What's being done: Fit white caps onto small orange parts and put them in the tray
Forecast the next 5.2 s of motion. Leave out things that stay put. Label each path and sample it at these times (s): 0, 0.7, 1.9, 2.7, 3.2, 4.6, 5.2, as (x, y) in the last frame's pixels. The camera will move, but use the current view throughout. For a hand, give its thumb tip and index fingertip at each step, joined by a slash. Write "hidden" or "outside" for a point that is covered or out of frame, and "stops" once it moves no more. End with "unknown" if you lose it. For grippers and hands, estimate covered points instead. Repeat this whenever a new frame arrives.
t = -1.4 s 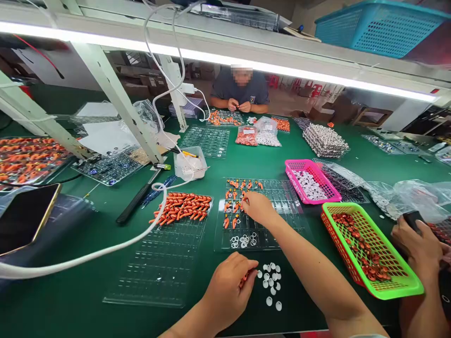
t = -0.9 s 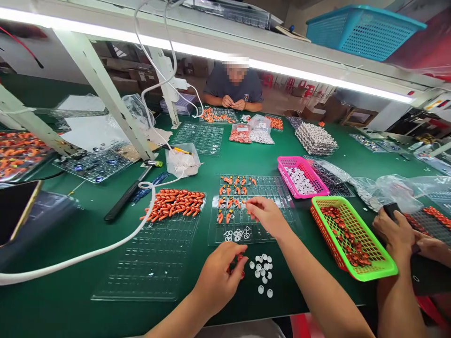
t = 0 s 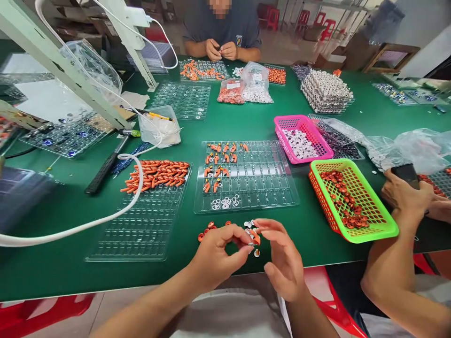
small curved orange part: (254, 238) (256, 238) (253, 243) (266, 250) (264, 251) (267, 248) (266, 242)
small white cap: hidden hidden hidden hidden hidden (240, 230) (252, 236)
left hand: (251, 246)/(252, 247) (247, 240)/(254, 239) (244, 238)/(246, 248) (223, 205)/(224, 210) (220, 181)/(225, 182) (239, 232)/(241, 229) (248, 239)/(251, 238)
right hand: (266, 261)/(259, 235) (257, 242)/(255, 244) (253, 241)/(255, 248) (265, 247)/(267, 256) (267, 246)/(269, 257) (269, 246)/(270, 255) (269, 240)/(268, 249)

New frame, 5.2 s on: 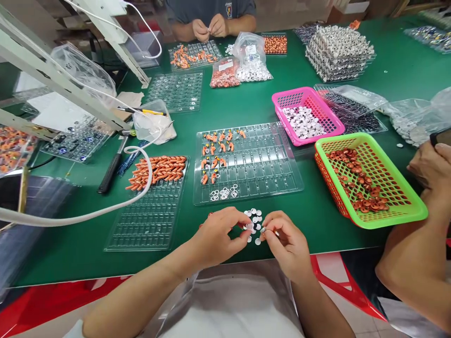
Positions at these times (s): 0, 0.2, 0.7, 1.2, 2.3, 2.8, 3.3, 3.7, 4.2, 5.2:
small curved orange part: (264, 232) (258, 229) (257, 227) (257, 231) hidden (273, 227) (265, 229) (264, 229) (260, 229) (259, 226)
small white cap: (249, 226) (254, 228) (254, 227) (254, 230) hidden (265, 228) (260, 228) (257, 230) (254, 231) (252, 227)
left hand: (246, 229)/(248, 228) (252, 231)/(254, 231) (252, 230)/(258, 228) (252, 231)/(259, 229) unknown
right hand: (267, 230)/(266, 239) (261, 229)/(262, 238) stops

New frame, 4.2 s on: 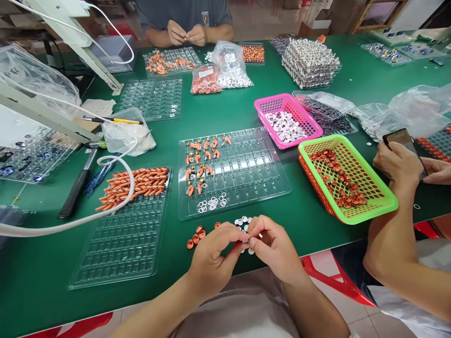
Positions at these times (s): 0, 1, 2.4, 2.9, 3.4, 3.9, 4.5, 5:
small curved orange part: (251, 238) (250, 235) (235, 255) (245, 255) (253, 247) (246, 250) (258, 238) (247, 237)
small white cap: (245, 241) (243, 238) (233, 256) (247, 255) (256, 247) (246, 252) (261, 237) (246, 238)
round orange cap: hidden hidden hidden hidden (216, 227) (225, 230) (239, 235) (241, 239)
left hand: (243, 242)/(252, 242) (247, 241)/(243, 239) (231, 257)/(237, 245) (203, 238)/(211, 233) (216, 227)/(216, 228) (234, 237)/(240, 233) (239, 240)/(243, 235) (242, 242)/(249, 234)
right hand: (248, 240)/(255, 242) (249, 241)/(248, 230) (242, 254)/(234, 256) (250, 254)/(247, 262) (260, 244)/(257, 252) (251, 253)/(247, 257) (260, 238)/(257, 245) (248, 238)/(251, 242)

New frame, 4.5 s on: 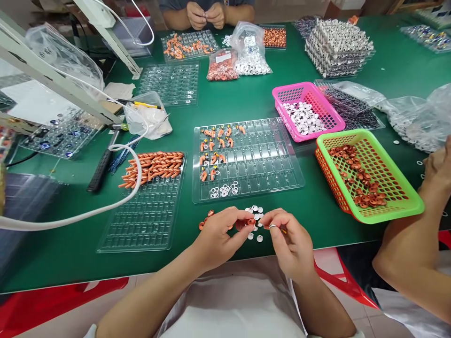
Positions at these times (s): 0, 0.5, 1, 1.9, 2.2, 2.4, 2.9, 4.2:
small curved orange part: (270, 226) (259, 225) (259, 224) (259, 226) (258, 224) (257, 225) (257, 224) (252, 226)
small white cap: (273, 226) (258, 226) (257, 225) (257, 226) (256, 225) (255, 226) (255, 225) hidden
right hand: (272, 227)/(269, 232) (260, 226)/(263, 230) (262, 224)/(262, 230) (261, 226)/(262, 232) (259, 224)/(259, 231) (258, 225)/(258, 233) (258, 224)/(259, 232) (258, 229)/(257, 232)

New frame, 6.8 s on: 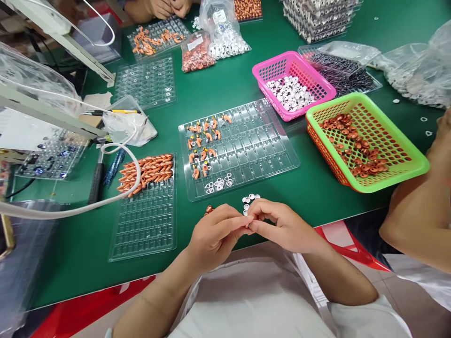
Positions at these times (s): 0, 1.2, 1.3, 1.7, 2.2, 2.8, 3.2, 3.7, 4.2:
small curved orange part: (249, 225) (251, 220) (251, 220) (250, 216) (251, 217) (250, 218) (248, 220) (245, 214) (249, 209)
left hand: (242, 226)/(258, 221) (246, 222)/(249, 213) (246, 222)/(249, 213) (247, 223)/(253, 212) (248, 222)/(254, 214) (248, 222)/(255, 214) (246, 223)/(256, 217) (245, 220)/(246, 210) (248, 216)/(242, 213)
right hand: (249, 224)/(249, 229) (252, 214)/(255, 225) (251, 216)/(256, 226) (252, 217)/(257, 225) (253, 218)/(258, 225) (252, 219)/(258, 226) (251, 219)/(254, 228) (248, 217)/(248, 217) (250, 217)/(247, 206)

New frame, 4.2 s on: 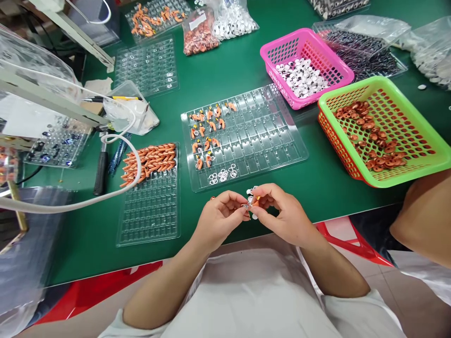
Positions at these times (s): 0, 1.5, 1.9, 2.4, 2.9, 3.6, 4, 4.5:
small curved orange part: (254, 201) (255, 199) (254, 200) (251, 204) (253, 202) (251, 217) (249, 232) (251, 230)
round orange cap: (247, 207) (247, 205) (246, 205) (244, 209) (248, 205) (249, 210) (249, 222) hidden
left hand: (253, 208)/(247, 205) (249, 205)/(248, 200) (249, 205)/(247, 203) (242, 209)/(245, 208) (250, 203)/(253, 200) (252, 212)/(253, 206) (250, 225)/(248, 219) (254, 220)/(255, 217)
right hand: (254, 209)/(252, 197) (254, 208)/(252, 194) (254, 208)/(251, 195) (251, 212)/(247, 199) (256, 205)/(249, 196) (254, 209)/(252, 214) (252, 220)/(250, 227) (252, 217)/(248, 219)

